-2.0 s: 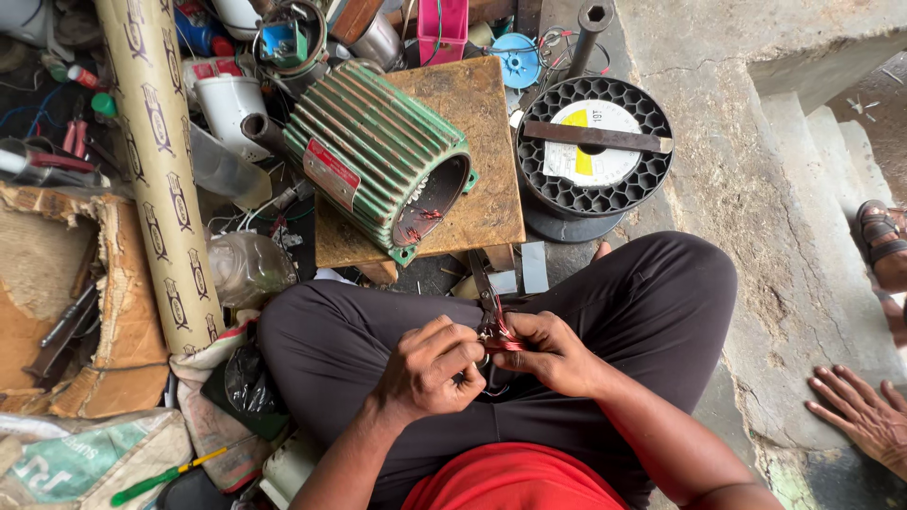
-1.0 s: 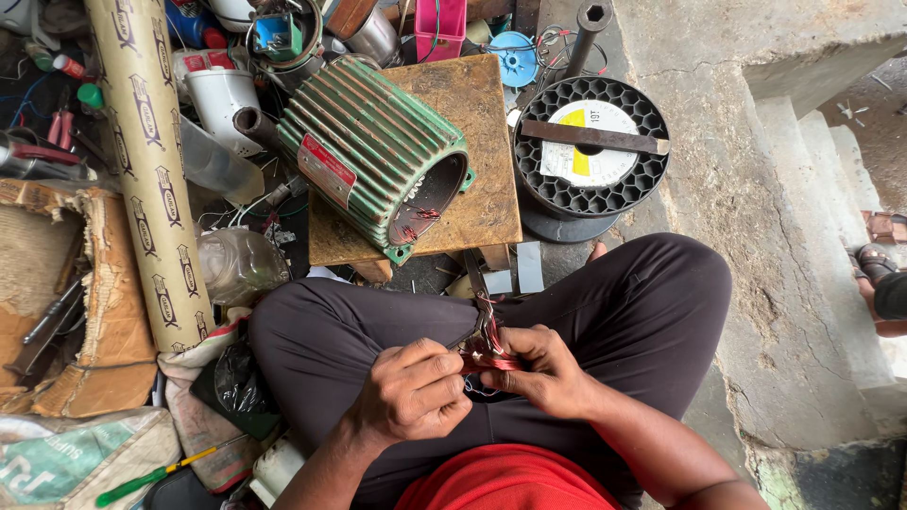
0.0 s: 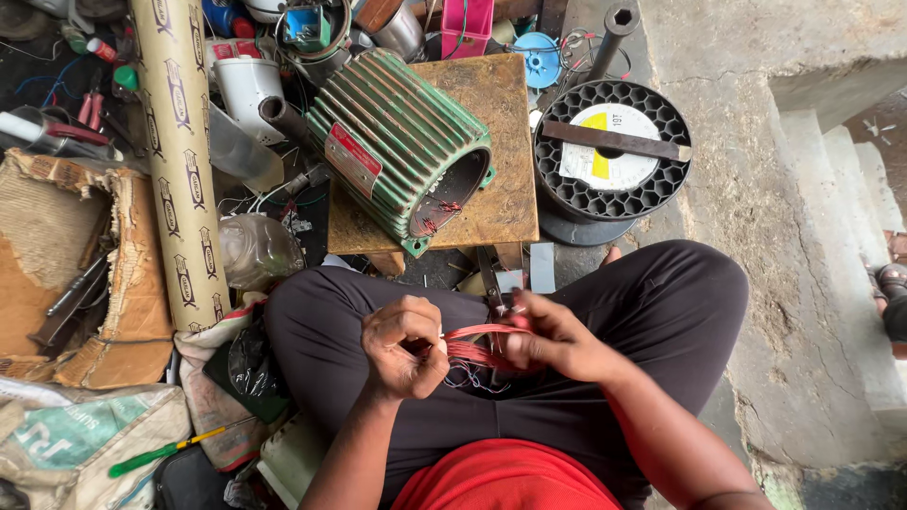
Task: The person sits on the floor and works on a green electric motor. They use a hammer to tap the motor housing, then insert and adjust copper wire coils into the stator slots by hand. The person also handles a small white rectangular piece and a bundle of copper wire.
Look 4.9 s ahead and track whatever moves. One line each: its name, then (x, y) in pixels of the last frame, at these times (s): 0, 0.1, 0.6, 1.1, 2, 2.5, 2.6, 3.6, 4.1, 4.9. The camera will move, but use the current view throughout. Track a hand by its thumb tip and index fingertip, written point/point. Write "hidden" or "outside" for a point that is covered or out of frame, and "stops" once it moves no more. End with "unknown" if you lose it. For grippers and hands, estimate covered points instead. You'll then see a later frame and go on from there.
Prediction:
bundle of copper wire coils: (485, 343) (487, 342) (500, 368) (498, 363) (507, 370) (499, 386) (500, 384) (505, 368) (498, 371) (503, 290)
left hand: (440, 342)/(432, 337) (447, 347)/(440, 344) (469, 359)/(470, 358) (474, 373)/(469, 379) (498, 410)/(486, 414) (492, 439)/(478, 444) (490, 442)/(476, 444) (485, 406)/(469, 407) (479, 427)/(467, 422) (500, 301)/(517, 293)
right hand: (511, 340)/(502, 319) (495, 359)/(484, 318) (489, 359)/(482, 359) (505, 368)/(511, 369) (517, 399)/(522, 394) (525, 435)/(529, 422) (526, 433)/(533, 422) (517, 408)/(525, 398) (511, 417)/(516, 415) (507, 324)/(509, 308)

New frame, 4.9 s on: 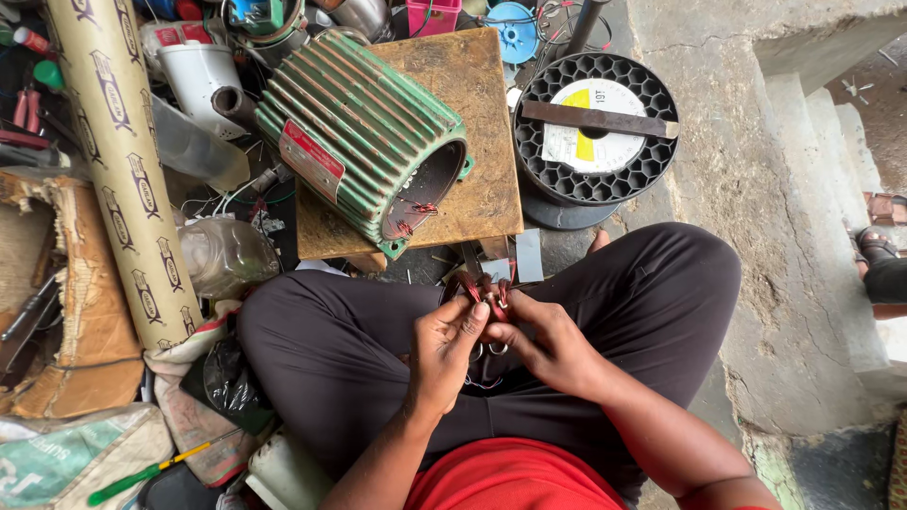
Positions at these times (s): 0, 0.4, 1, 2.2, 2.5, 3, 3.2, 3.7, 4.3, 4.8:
green ribbed motor housing: (363, 140) (363, 140) (363, 140) (363, 140) (363, 140) (363, 140) (363, 140) (363, 140) (347, 127) (335, 136)
bundle of copper wire coils: (483, 297) (488, 274) (612, 265) (573, 162) (570, 173) (574, 161) (577, 140) (595, 116) (595, 116) (577, 134)
flat dark metal bar: (599, 120) (599, 120) (589, 96) hidden hidden hidden hidden (669, 175) stops
left hand: (482, 306)/(500, 296) (500, 308)/(506, 297) (579, 254)/(596, 265) (563, 189)/(534, 165) (590, 240)/(527, 194) (563, 209)/(583, 195) (579, 192)/(589, 168) (120, 122)/(98, 97) (258, 164)/(267, 140) (280, 199)/(259, 152)
right hand: (490, 329)/(491, 313) (503, 356)/(507, 312) (615, 111)/(618, 106) (652, 207)/(651, 192) (669, 164)/(674, 149) (587, 137)/(592, 123) (608, 139)/(618, 105) (513, 170)/(529, 116) (452, 90)/(455, 70) (609, 130)/(608, 101)

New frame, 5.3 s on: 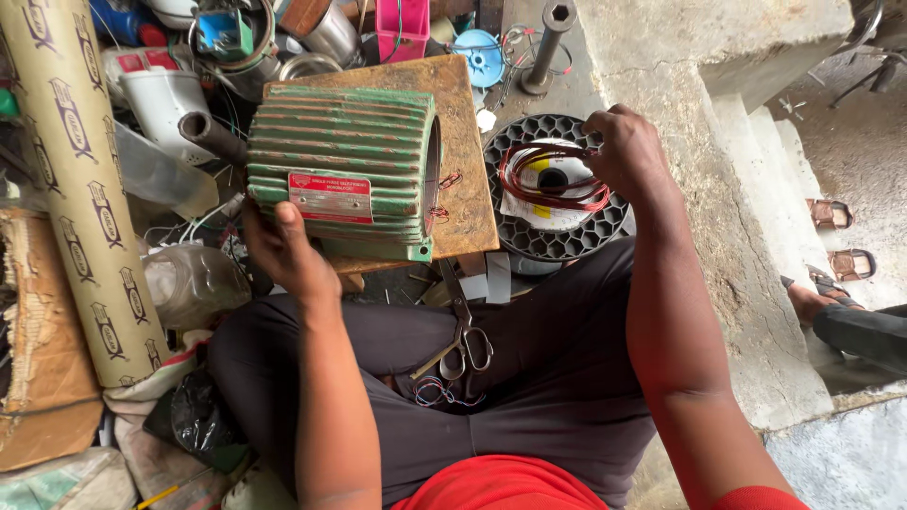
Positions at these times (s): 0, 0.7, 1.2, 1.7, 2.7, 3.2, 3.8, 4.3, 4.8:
green ribbed motor housing: (344, 173) (354, 145) stops
bundle of copper wire coils: (553, 176) (559, 169) (568, 174) (538, 122) (538, 160) (521, 159) (539, 175) (544, 172) (544, 168)
left hand: (284, 208)/(262, 181) (545, 195)/(548, 185) (560, 162)/(554, 161) (522, 146)/(533, 144) (453, 152)/(483, 180) (462, 171)/(494, 201) (556, 219)/(523, 162) (573, 207)/(540, 188) (539, 201)/(565, 178)
right hand: (590, 161)/(586, 132) (596, 167)/(598, 138) (581, 146)/(598, 137) (541, 220)/(557, 68) (602, 203)/(582, 159) (521, 178)/(513, 168) (551, 183)/(549, 166) (571, 188)/(574, 172) (570, 145)/(568, 142)

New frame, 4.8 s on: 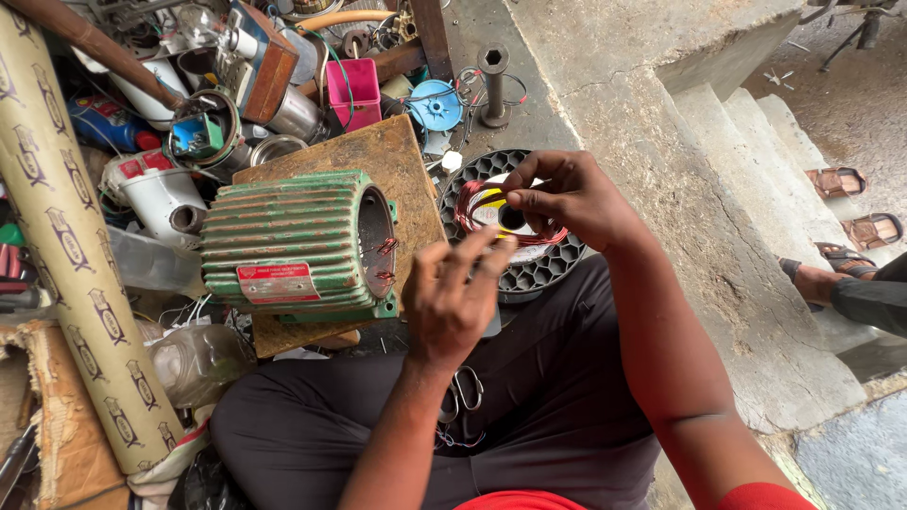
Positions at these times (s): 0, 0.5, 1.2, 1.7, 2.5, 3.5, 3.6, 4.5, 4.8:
bundle of copper wire coils: (503, 214) (521, 211) (520, 221) (506, 221) (501, 214) stops
single copper wire coil: hidden hidden hidden hidden (483, 282) (455, 282) (456, 281) (427, 268) (429, 269)
left hand: (494, 254)/(508, 234) (500, 234)/(512, 221) (509, 218)/(483, 173) (493, 260)/(493, 248) (437, 290)/(445, 307) (446, 307)/(460, 313) (455, 309)/(465, 317) (378, 326)/(408, 321) (389, 320)/(414, 323)
right hand: (511, 199)/(510, 196) (523, 192)/(524, 180) (553, 190)/(546, 170) (545, 198)/(541, 200) (501, 278)/(493, 222) (479, 280)/(478, 236) (472, 277)/(479, 235) (524, 203)/(523, 192) (513, 262)/(516, 236)

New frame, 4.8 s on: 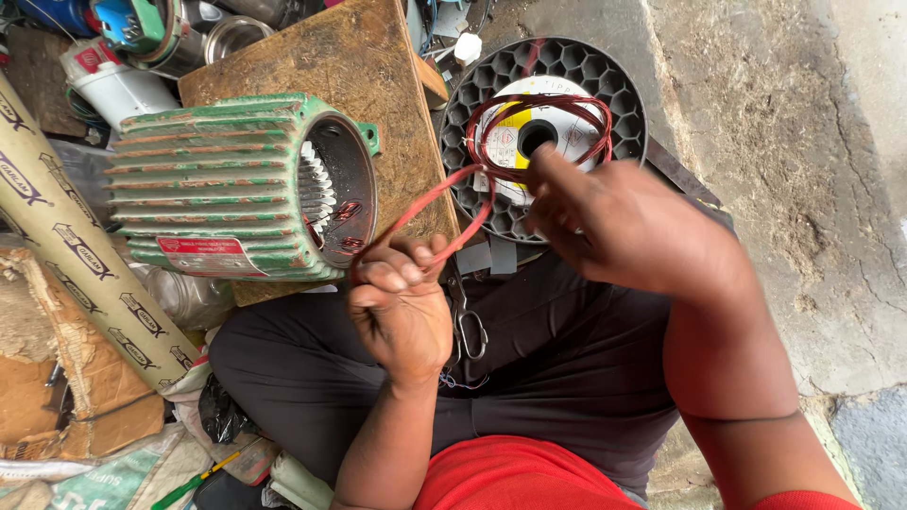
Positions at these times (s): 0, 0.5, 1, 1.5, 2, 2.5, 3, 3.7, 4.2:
green ribbed motor housing: (245, 188) (245, 188) (245, 188) (245, 188) (245, 188) (264, 174) (233, 186) (227, 192) (228, 204)
single copper wire coil: (424, 225) (460, 246) (432, 227) (434, 243) (454, 186) (453, 172) (363, 39) outside outside
left hand: (368, 293)/(402, 289) (422, 291)/(434, 274) (352, 296)/(393, 296) (359, 296)/(394, 295) (418, 288)/(400, 249) (328, 177)/(305, 78) (232, 102)/(226, 89) (14, 187)/(132, 212) (22, 200)/(106, 207)
right hand: (534, 225)/(543, 193) (483, 280)/(457, 250) (452, 256)/(486, 199) (479, 298)/(439, 270) (484, 225)/(463, 203) (470, 203)/(460, 187) (359, 90)/(371, 87) (299, 44)/(290, 50) (257, 44)/(254, 42)

